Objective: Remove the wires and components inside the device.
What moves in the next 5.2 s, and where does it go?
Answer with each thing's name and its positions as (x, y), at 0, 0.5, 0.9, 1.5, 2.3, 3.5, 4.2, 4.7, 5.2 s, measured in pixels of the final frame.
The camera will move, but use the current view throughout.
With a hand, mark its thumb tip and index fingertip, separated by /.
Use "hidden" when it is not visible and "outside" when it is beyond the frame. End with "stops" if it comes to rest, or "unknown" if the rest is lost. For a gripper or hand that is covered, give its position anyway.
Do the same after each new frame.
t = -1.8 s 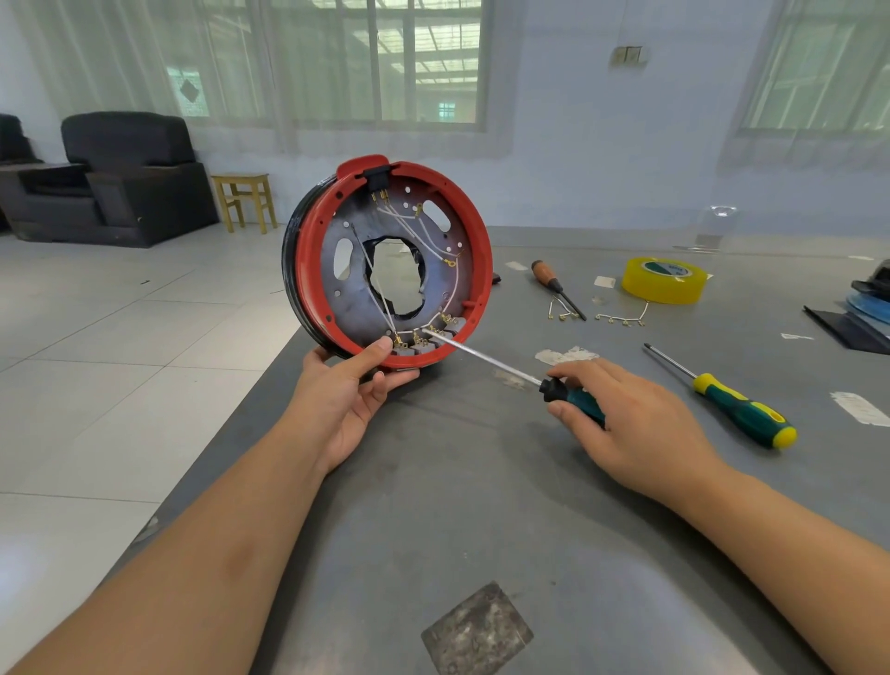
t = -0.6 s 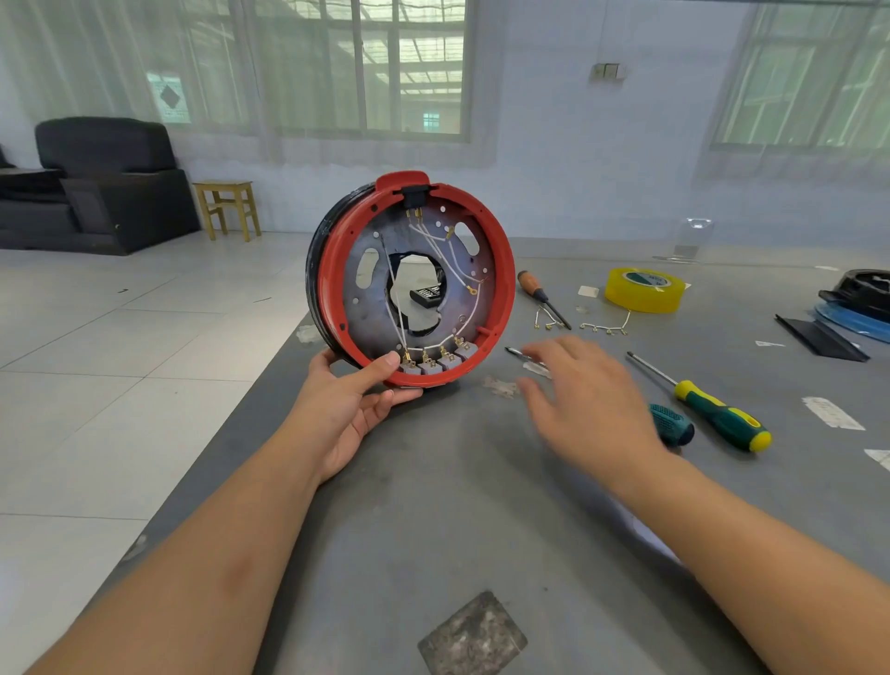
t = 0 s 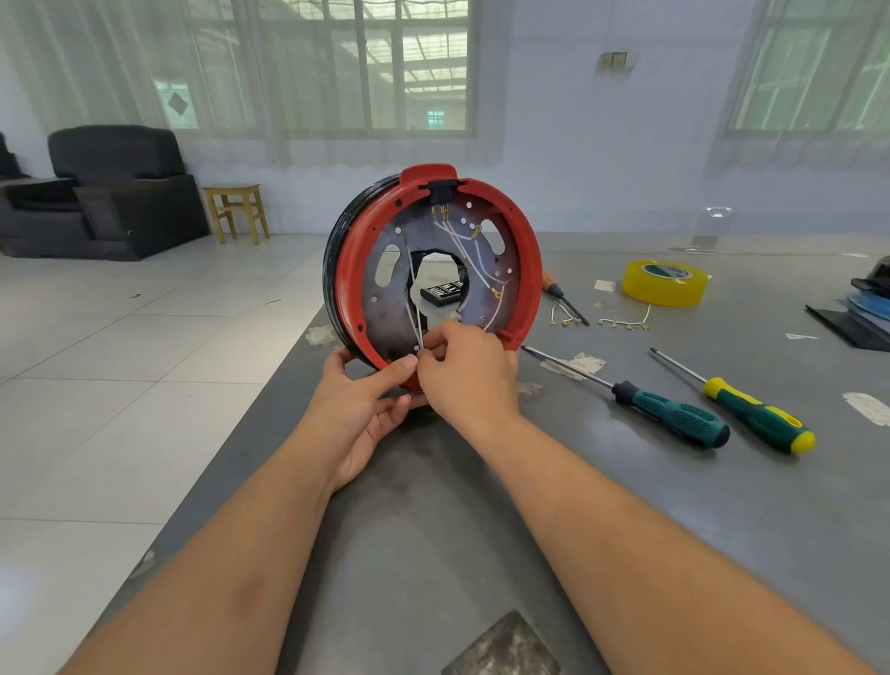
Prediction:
round red and black device housing: (432, 276) (436, 277) (423, 277) (398, 275) stops
short white wire: (419, 326) (418, 322) (443, 306) (558, 289) (560, 324) stops
left hand: (416, 361)/(379, 339) (419, 361)/(381, 337) (410, 356)/(373, 340) (397, 348)/(361, 339) stops
right hand: (430, 348)/(422, 342) (431, 346)/(426, 342) (455, 328)/(451, 328) (567, 313)/(558, 309) (590, 319)/(594, 316) (601, 307)/(603, 302) (523, 326)/(553, 315) (533, 327)/(553, 317) (533, 312)/(551, 324)

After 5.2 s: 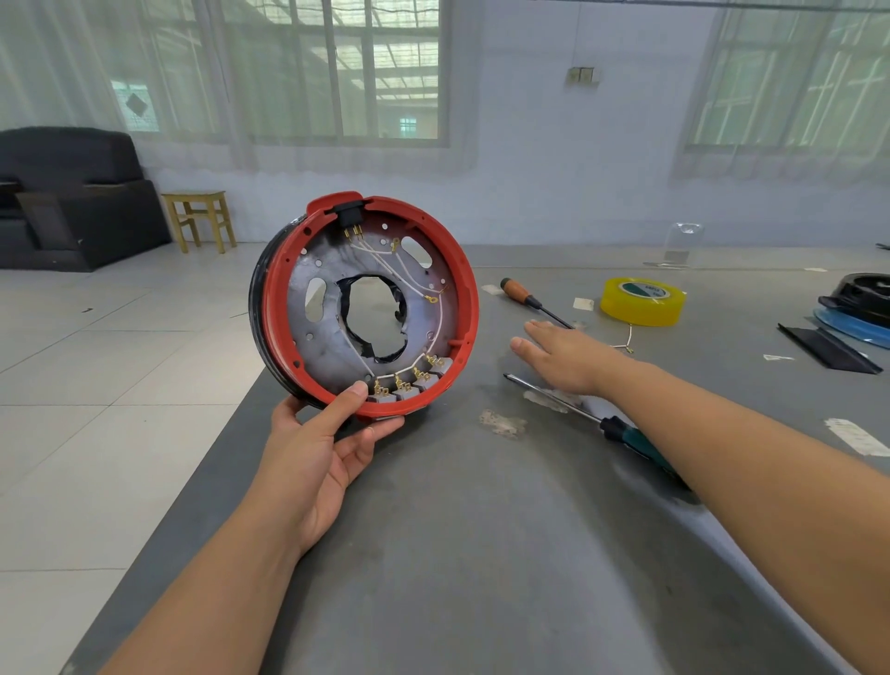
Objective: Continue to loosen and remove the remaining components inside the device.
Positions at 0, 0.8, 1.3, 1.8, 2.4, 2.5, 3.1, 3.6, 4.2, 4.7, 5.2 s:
round red and black device housing: (364, 306) (445, 317) (464, 303) (431, 309) (416, 313) (407, 314) (359, 305) (355, 297) (363, 305) (373, 307) (391, 308)
teal and black screwdriver: (615, 429) (615, 429) (615, 429) (615, 429) (615, 429) (615, 429) (594, 415) (566, 398) (581, 396) (558, 422) (523, 330)
left hand: (366, 387)/(335, 373) (408, 387)/(381, 388) (469, 402)/(448, 379) (439, 403)/(439, 396) (427, 411)/(424, 396) (418, 409)/(415, 393) (385, 396)/(388, 386) (384, 385)/(349, 375) (386, 393)/(348, 381) (383, 393)/(352, 384) (398, 391)/(370, 386)
right hand: (515, 339)/(533, 349) (513, 389)/(519, 366) (491, 403)/(492, 394) (505, 380)/(515, 361) (484, 402)/(487, 376) (487, 413)/(501, 359) (623, 443)/(616, 422) (576, 389)/(557, 398) (596, 426)/(584, 402) (603, 460)/(571, 413) (569, 312)/(607, 276)

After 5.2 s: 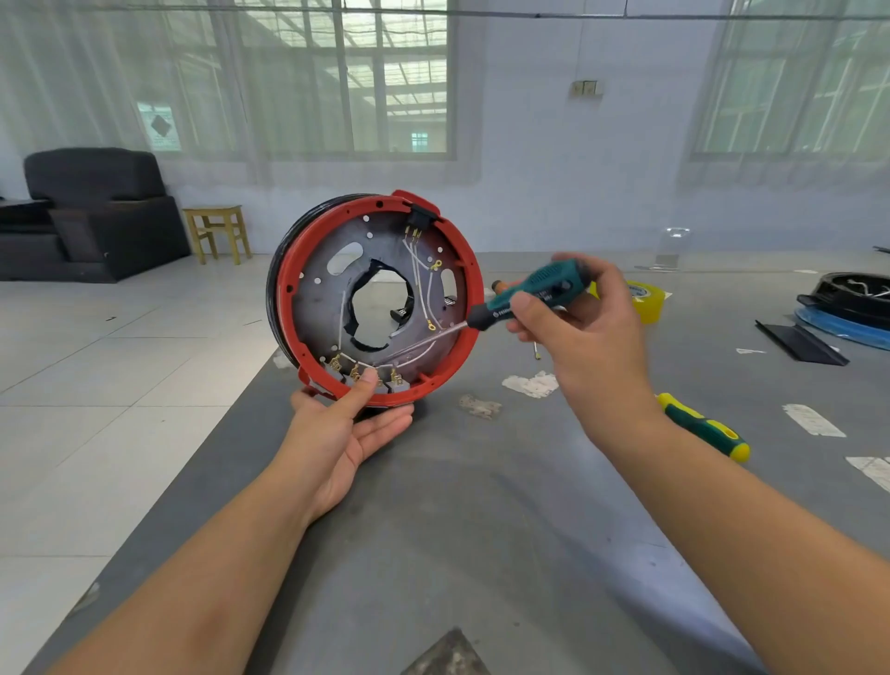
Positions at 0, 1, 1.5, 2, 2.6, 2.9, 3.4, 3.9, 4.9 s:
round red and black device housing: (375, 301) (389, 306) (390, 307) (395, 307) (396, 309) (393, 308) (370, 302) (385, 301) (351, 296)
teal and black screwdriver: (484, 316) (503, 306) (501, 306) (495, 314) (522, 372) (525, 386) (518, 394) (536, 383) (506, 415)
left hand: (380, 372)/(359, 372) (385, 378)/(347, 370) (386, 382)/(350, 372) (390, 388)/(348, 365) (396, 392)/(365, 371) (394, 393)/(365, 371) (383, 386)/(367, 374) (385, 389)/(365, 375) (367, 380)/(356, 372)
right hand: (518, 297)/(551, 266) (530, 264)/(567, 236) (528, 265)/(564, 237) (516, 275)/(557, 251) (558, 371)/(595, 333) (559, 394)/(586, 357) (550, 407)/(573, 379) (572, 380)/(593, 362) (543, 443)/(538, 409)

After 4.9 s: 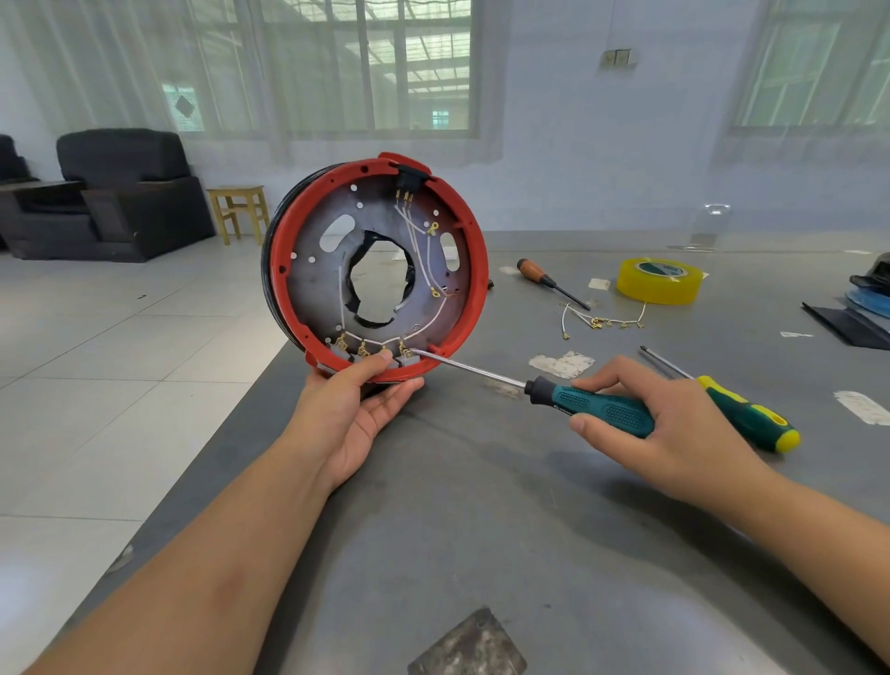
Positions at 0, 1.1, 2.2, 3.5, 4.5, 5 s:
round red and black device housing: (375, 269) (409, 272) (406, 272) (419, 278) (405, 273) (406, 274)
teal and black screwdriver: (541, 391) (566, 381) (562, 369) (545, 381) stops
left hand: (392, 356)/(380, 348) (405, 362)/(387, 351) (410, 366)/(376, 343) stops
right hand: (579, 422)/(573, 388) (603, 392)/(598, 374) (594, 375)/(594, 358) (577, 397)/(579, 379) stops

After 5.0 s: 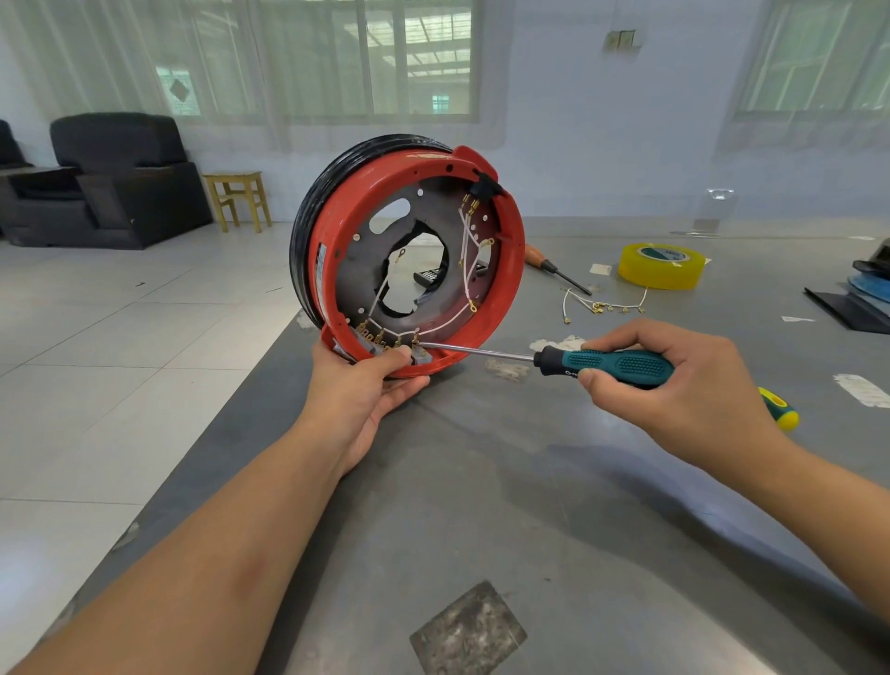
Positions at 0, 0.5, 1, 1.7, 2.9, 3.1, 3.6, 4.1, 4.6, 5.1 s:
round red and black device housing: (407, 256) (388, 256) (428, 263) (454, 280) (423, 265) (421, 266) (422, 270) (402, 269) (415, 271) (414, 272)
teal and black screwdriver: (551, 360) (528, 372) (551, 369) (547, 384) (581, 359) (583, 363) (575, 364) (562, 363) stops
left hand: (411, 355)/(377, 326) (405, 350)/(388, 338) (415, 345)/(377, 331) (412, 325)/(364, 304) (402, 304)/(350, 300) (385, 315)/(348, 310) (378, 298)/(343, 305) (358, 304)/(330, 310) (359, 309)/(332, 300) (355, 308)/(330, 299)
right hand: (582, 378)/(584, 358) (557, 398)/(561, 369) (578, 381)/(592, 368) (578, 395)/(584, 383) (616, 365)/(615, 350) (619, 369)/(619, 355) (613, 369)/(612, 356) (598, 364)/(597, 353) (608, 362)/(607, 357) (600, 363)/(599, 353)

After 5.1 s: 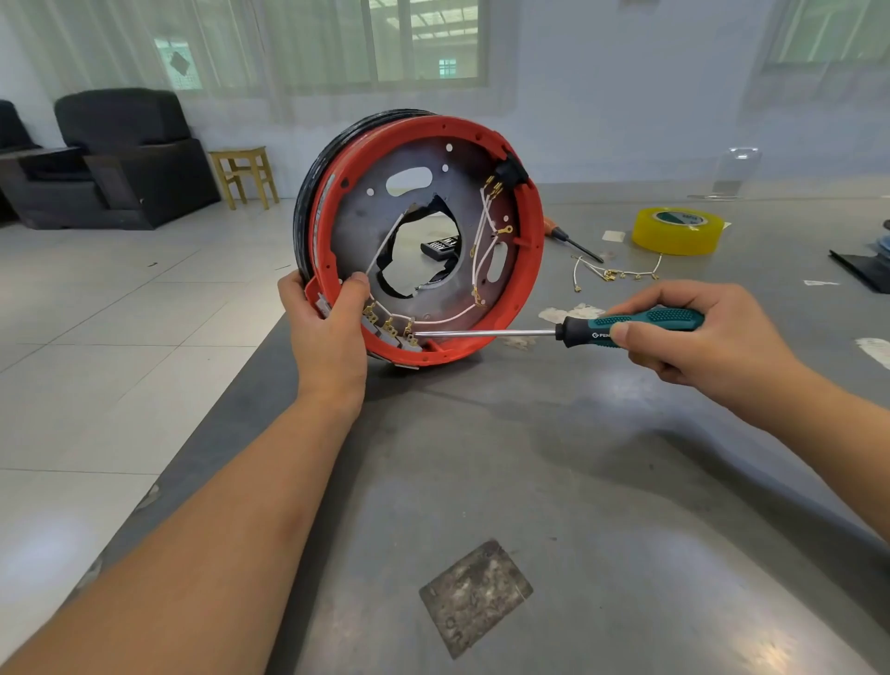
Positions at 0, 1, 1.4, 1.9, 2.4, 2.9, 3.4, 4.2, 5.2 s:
round red and black device housing: (419, 239) (392, 237) (400, 239) (386, 237) (367, 237) (352, 236) (393, 237) (403, 233) (433, 236)
teal and black screwdriver: (572, 331) (563, 338) (567, 334) (548, 347) (532, 355) (520, 354) (549, 342) (553, 329) (562, 327)
left hand: (359, 277)/(334, 269) (339, 279)/(316, 283) (340, 280)/(324, 274) (333, 283)/(314, 280) (318, 285)/(300, 291) (309, 289)/(289, 299) (340, 278)/(327, 284) (334, 250)/(341, 287) (412, 334)/(382, 298)
right hand: (609, 328)/(608, 318) (600, 345)/(601, 324) (605, 340)/(605, 319) (594, 359)/(583, 326) (575, 373)/(561, 349) (564, 376)/(550, 346) (585, 350)/(582, 324) (607, 333)/(587, 317) (616, 318)/(596, 313)

